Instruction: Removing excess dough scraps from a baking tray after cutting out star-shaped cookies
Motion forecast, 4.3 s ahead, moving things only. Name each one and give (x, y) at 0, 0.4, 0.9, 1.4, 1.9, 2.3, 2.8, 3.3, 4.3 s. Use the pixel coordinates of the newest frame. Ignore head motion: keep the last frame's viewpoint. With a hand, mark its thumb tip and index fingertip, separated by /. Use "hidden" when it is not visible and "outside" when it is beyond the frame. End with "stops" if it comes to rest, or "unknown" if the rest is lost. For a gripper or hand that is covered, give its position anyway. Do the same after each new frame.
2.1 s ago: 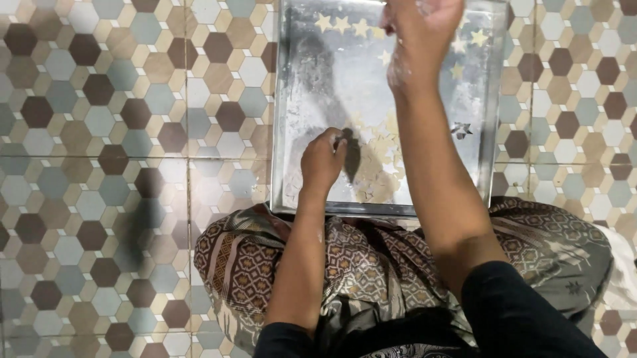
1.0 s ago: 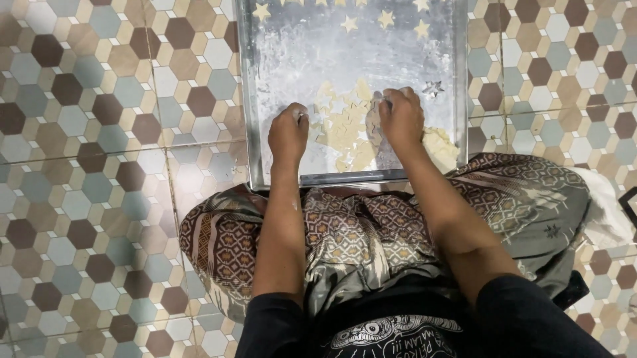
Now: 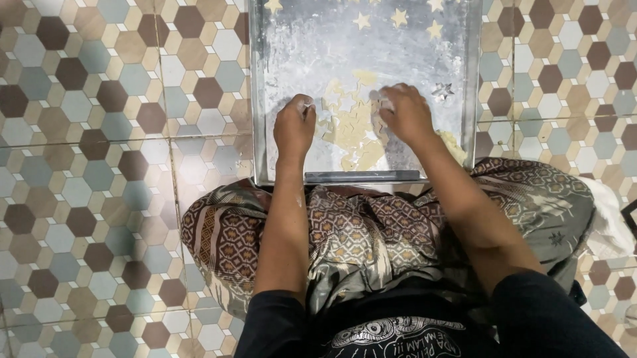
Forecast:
cut dough sheet scraps: (353, 122) (353, 122) (353, 122) (353, 122) (353, 122) (353, 122) (350, 128) (354, 128) (358, 138)
left hand: (310, 110)/(312, 104) (311, 110)/(311, 104) (304, 104)/(313, 97) (290, 153)/(292, 146) (325, 132)/(325, 125) (322, 125)/(325, 123) (326, 122)/(328, 122) (337, 119)/(338, 114) (356, 121)/(359, 115)
right hand: (384, 110)/(382, 92) (403, 115)/(403, 104) (414, 124)/(414, 114) (384, 162)/(384, 152) (379, 138)/(380, 126) (380, 120)/(381, 111) (370, 121)/(373, 111) (376, 126)/(377, 114) (372, 116)/(372, 112)

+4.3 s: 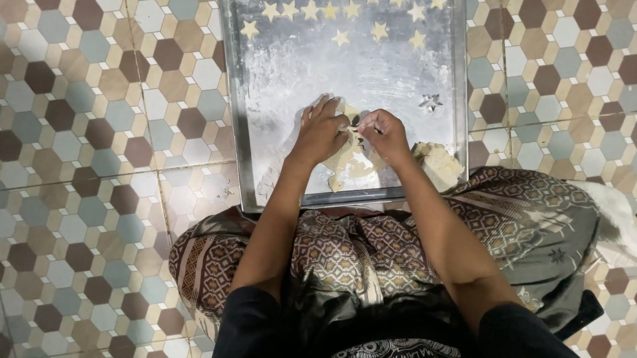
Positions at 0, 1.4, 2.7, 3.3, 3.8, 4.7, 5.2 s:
star-shaped dough cookie: (352, 129) (355, 131) (349, 137) (342, 130) (302, 55) stops
cut dough sheet scraps: (350, 152) (351, 153) (345, 154) (339, 154) (332, 148) (339, 145) (340, 145)
left hand: (345, 136)/(348, 130) (349, 141)/(345, 135) (347, 138)/(346, 135) (336, 135)/(336, 132) (296, 82)/(277, 76) (331, 157)/(331, 147) (338, 159)/(334, 148)
right hand: (362, 130)/(362, 126) (356, 141)/(360, 122) (350, 148)/(352, 142) (351, 148)/(351, 147) (350, 146)/(352, 148) (347, 147)/(351, 143) (348, 147)/(350, 141)

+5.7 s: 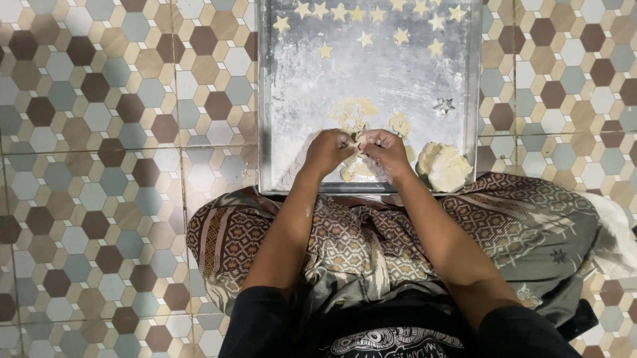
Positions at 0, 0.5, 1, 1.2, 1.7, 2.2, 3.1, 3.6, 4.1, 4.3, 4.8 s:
star-shaped dough cookie: (356, 142) (359, 146) (344, 141) (378, 133) (276, 33) stops
left hand: (353, 151)/(352, 148) (351, 153)/(352, 150) (345, 149)/(345, 144) (375, 140)/(382, 134) (311, 117)/(290, 108) (316, 130)/(313, 121) (319, 135)/(322, 130) (344, 162)/(345, 153) (347, 163)/(349, 158) (349, 161)/(351, 161) (351, 149)/(351, 149)
right hand: (362, 145)/(363, 139) (373, 139)/(370, 138) (389, 151)/(389, 143) (385, 163)/(384, 155) (393, 152)/(392, 146) (370, 158)/(369, 148) (358, 153)/(358, 154) (360, 146)/(360, 146) (364, 148)/(362, 145) (369, 146)/(367, 144) (361, 159)/(365, 152)

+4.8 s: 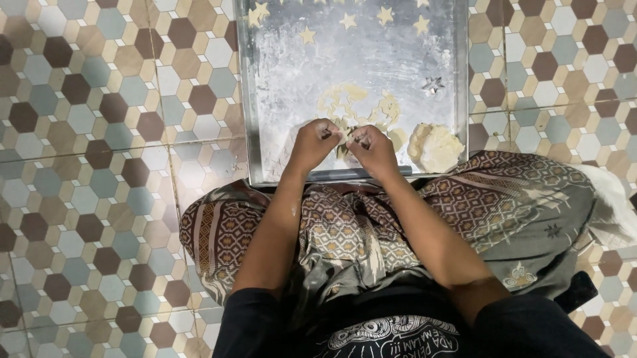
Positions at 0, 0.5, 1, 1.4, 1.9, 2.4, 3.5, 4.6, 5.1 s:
star-shaped dough cookie: (345, 134) (343, 135) (337, 140) (345, 137) (342, 140) (349, 137) (325, 20) stops
left hand: (337, 135)/(338, 134) (337, 149)/(336, 153) (327, 141)/(325, 148) (321, 146)/(319, 150) (335, 147)/(337, 150) (330, 148)/(331, 149) (325, 165)/(322, 159) (311, 124)/(312, 113) (306, 120)/(313, 112)
right hand: (349, 144)/(353, 137) (349, 133)/(354, 139) (343, 139)/(348, 140) (351, 137)/(357, 136) (346, 142)/(351, 143) (352, 136)/(357, 142) (354, 120)/(356, 112) (364, 139)/(360, 135) (341, 132)/(342, 116)

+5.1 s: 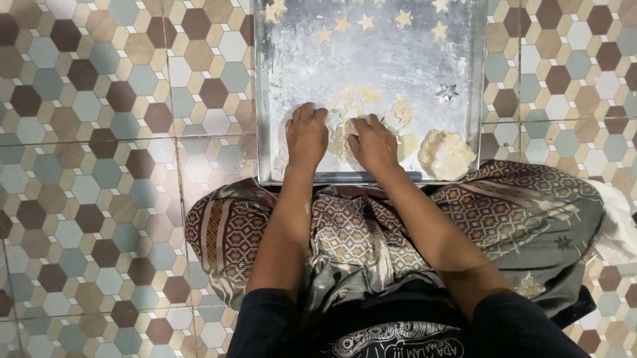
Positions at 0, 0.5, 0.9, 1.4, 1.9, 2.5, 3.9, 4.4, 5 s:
star-shaped dough cookie: hidden hidden hidden hidden (340, 131) (335, 137) (339, 146) (341, 144) (358, 95)
left hand: (318, 123)/(326, 116) (314, 121)/(320, 112) (326, 133)/(330, 132) (326, 132)/(327, 134) (329, 136)/(331, 131) (329, 148)/(329, 136) (335, 153)/(331, 151) (332, 155)/(328, 153) (312, 154)/(307, 150)
right hand: (352, 137)/(354, 122) (353, 144)/(354, 132) (353, 145)/(353, 133) (354, 143)/(352, 131) (343, 145)/(343, 135) (345, 136)/(341, 135) (344, 144)/(349, 149) (349, 143)/(357, 151) (356, 98)/(357, 98)

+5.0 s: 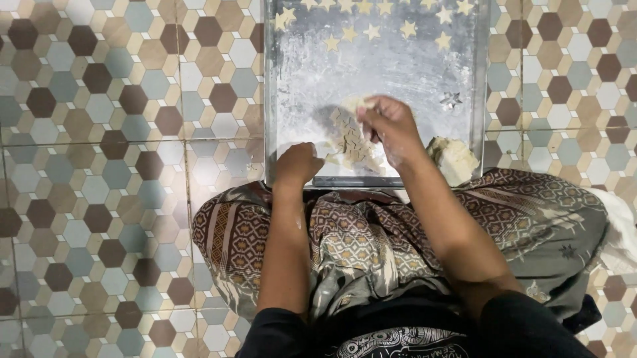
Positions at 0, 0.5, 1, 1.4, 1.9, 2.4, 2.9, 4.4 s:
star-shaped dough cookie: (364, 104) (297, 35) stops
left hand: (318, 162)/(312, 157) (316, 158)/(308, 152) (337, 155)/(332, 150) (326, 155)/(323, 152) (326, 141)/(325, 135) (332, 141)/(328, 140) (330, 138)/(331, 136) (342, 145)/(337, 142)
right hand: (363, 107)/(363, 108) (352, 107)/(355, 101) (362, 158)/(360, 146) (365, 156)/(362, 149) (362, 155)/(365, 150) (354, 148)/(352, 136) (349, 151)/(351, 146) (349, 143)/(350, 126)

